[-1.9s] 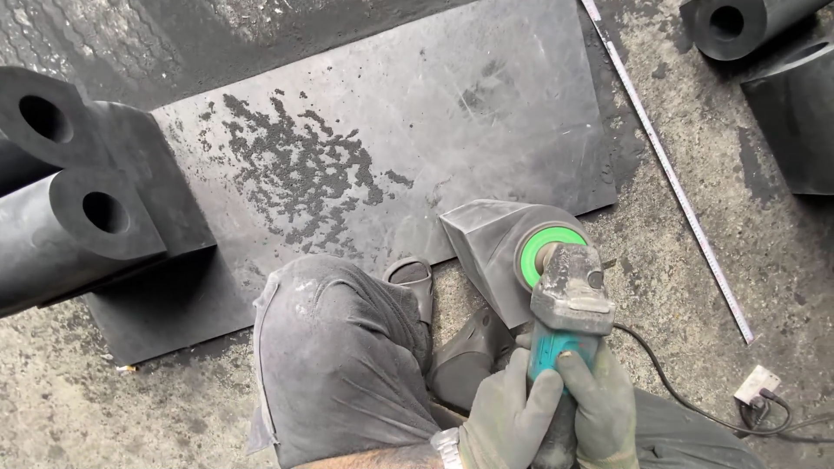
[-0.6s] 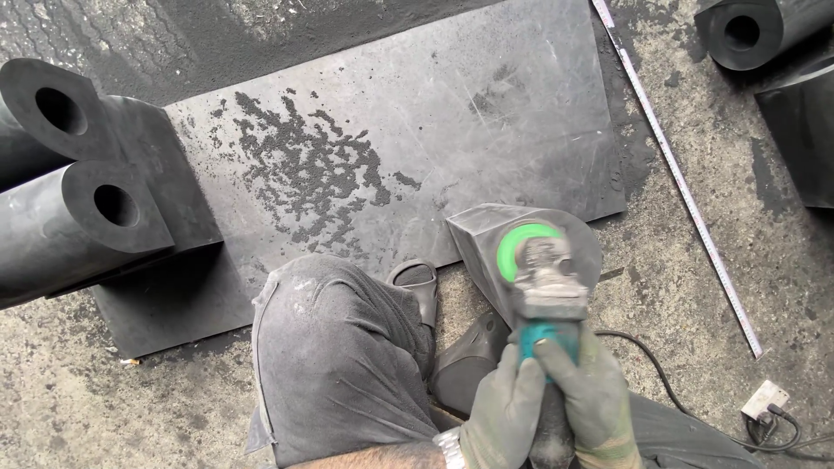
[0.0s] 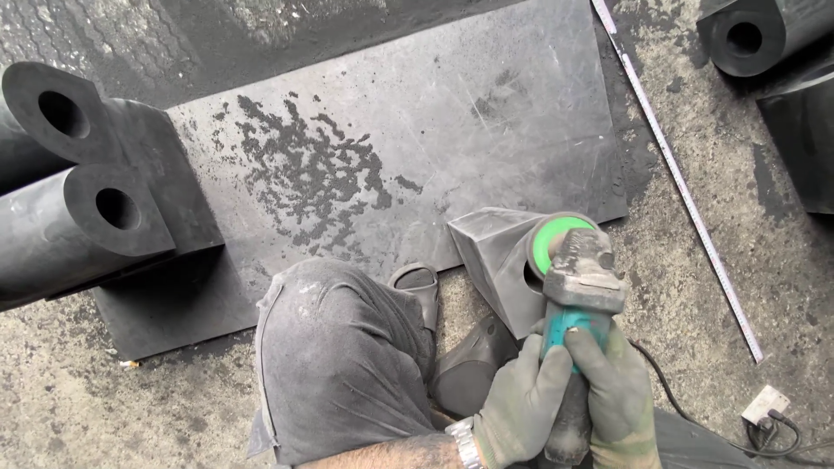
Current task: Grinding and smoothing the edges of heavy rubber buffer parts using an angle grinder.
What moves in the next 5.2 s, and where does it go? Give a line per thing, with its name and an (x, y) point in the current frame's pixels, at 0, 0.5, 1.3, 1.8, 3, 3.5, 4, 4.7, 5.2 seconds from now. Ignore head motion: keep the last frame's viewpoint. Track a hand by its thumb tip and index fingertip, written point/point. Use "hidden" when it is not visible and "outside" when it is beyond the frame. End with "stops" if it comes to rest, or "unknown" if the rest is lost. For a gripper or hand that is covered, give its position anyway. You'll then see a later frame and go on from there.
teal angle grinder with green disc: (579, 306) (561, 323) (548, 333) (548, 331) (548, 333) (611, 303) (561, 321) (555, 320) (567, 319)
left hand: (559, 357)/(551, 355) (550, 367)/(547, 353) (541, 383)/(545, 354) (542, 402)/(528, 383) (539, 391)/(532, 359) unknown
right hand: (573, 332)/(558, 323) (563, 344)/(554, 328) (550, 353)/(549, 341) (548, 359)/(548, 342) (551, 362)/(549, 340) (556, 355)/(575, 326) (554, 353)/(544, 332) (556, 342)/(542, 327) (561, 342)/(545, 329)

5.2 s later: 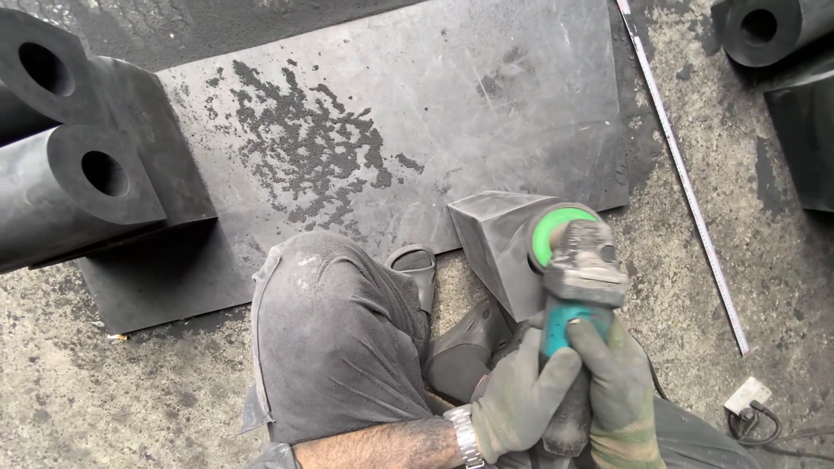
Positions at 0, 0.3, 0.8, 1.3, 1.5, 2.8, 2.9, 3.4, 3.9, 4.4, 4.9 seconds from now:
teal angle grinder with green disc: (580, 300) (565, 302) (582, 305) (564, 301) (578, 297) (586, 307) (591, 300) (557, 320) (562, 334) (570, 344) (560, 325)
left hand: (565, 354)/(552, 338) (558, 360)/(550, 335) (568, 362)/(553, 331) (564, 359)/(549, 336) (562, 354)/(548, 332) (573, 360)/(553, 334) (578, 360)/(556, 335) (558, 381)/(546, 352) (555, 394)/(544, 358) (558, 408)/(541, 360) (560, 396)/(548, 357)
right hand: (573, 323)/(554, 310) (559, 330)/(546, 310) (574, 328)/(557, 312) (568, 323)/(556, 306) (565, 324)/(548, 309) (575, 330)/(552, 318) (591, 324)/(564, 314) (564, 344)/(550, 329) (561, 358)/(557, 336) (565, 365)/(556, 337) (562, 355)/(553, 335)

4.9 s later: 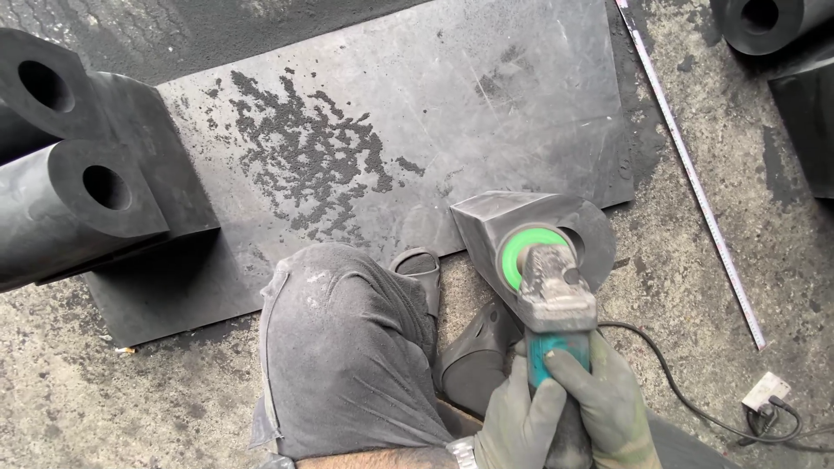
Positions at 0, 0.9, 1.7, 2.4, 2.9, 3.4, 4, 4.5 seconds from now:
teal angle grinder with green disc: (558, 326) (548, 316) (546, 317) (583, 313) (583, 314) (579, 316) (559, 343) (572, 343)
left hand: (560, 398)/(547, 358) (554, 377)/(543, 340) (552, 374)/(544, 343) (572, 375)/(555, 351) (578, 372)/(560, 348) (585, 387)/(575, 367) (556, 405)/(547, 373) (569, 410)/(560, 381)
right hand: (560, 356)/(551, 336) (549, 344)/(543, 322) (554, 337)/(548, 319) (575, 342)/(559, 324) (586, 335)/(568, 318) (586, 337)/(565, 323) (559, 368)/(553, 349) (567, 362)/(563, 344)

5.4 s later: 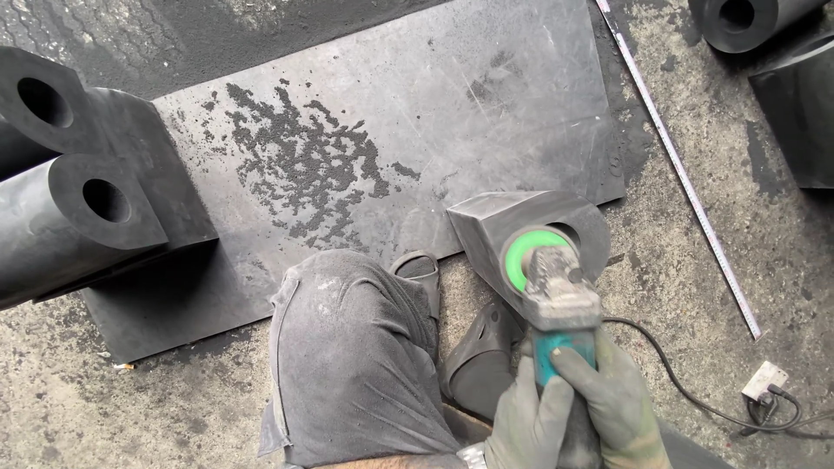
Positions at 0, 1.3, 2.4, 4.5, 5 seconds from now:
teal angle grinder with green disc: (563, 323) (576, 348) (565, 296) (801, 466) (639, 328)
left hand: (569, 396)/(562, 369) (574, 416)/(576, 396) (562, 350)/(553, 338) outside (502, 252)/(499, 190)
right hand: (566, 351)/(551, 336) (575, 375)/(569, 355) (562, 324)/(550, 312) outside (614, 328)/(630, 336)

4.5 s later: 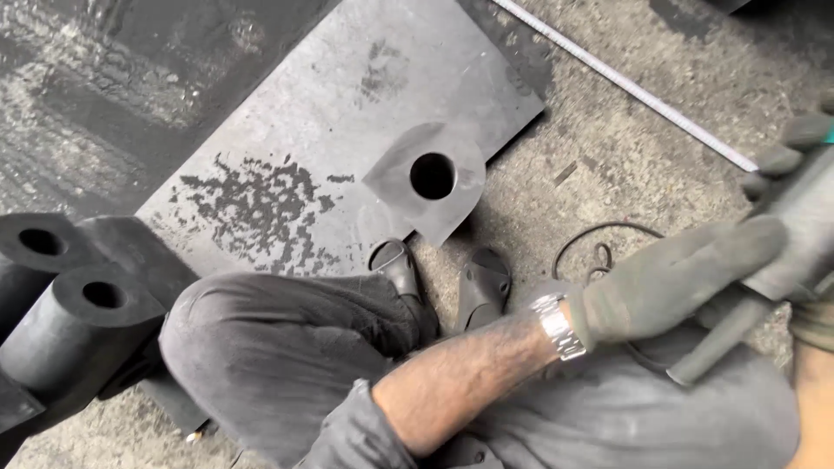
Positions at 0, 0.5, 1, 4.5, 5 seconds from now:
teal angle grinder with green disc: (788, 221) (647, 205) (636, 213) (691, 293) (705, 295)
black rubber buffer with hole: (429, 185) (429, 185) (425, 199) hidden (293, 232)
white measuring tape: (625, 83) (625, 83) (625, 83) (625, 83) (561, 93)
left hand: (746, 250)/(751, 246) (426, 169)/(407, 123) (378, 198)/(365, 181) unknown
right hand: outside/(819, 134) (625, 210)/(651, 212) (619, 213)/(656, 212) (700, 288)/(712, 302) (623, 147)/(640, 143)

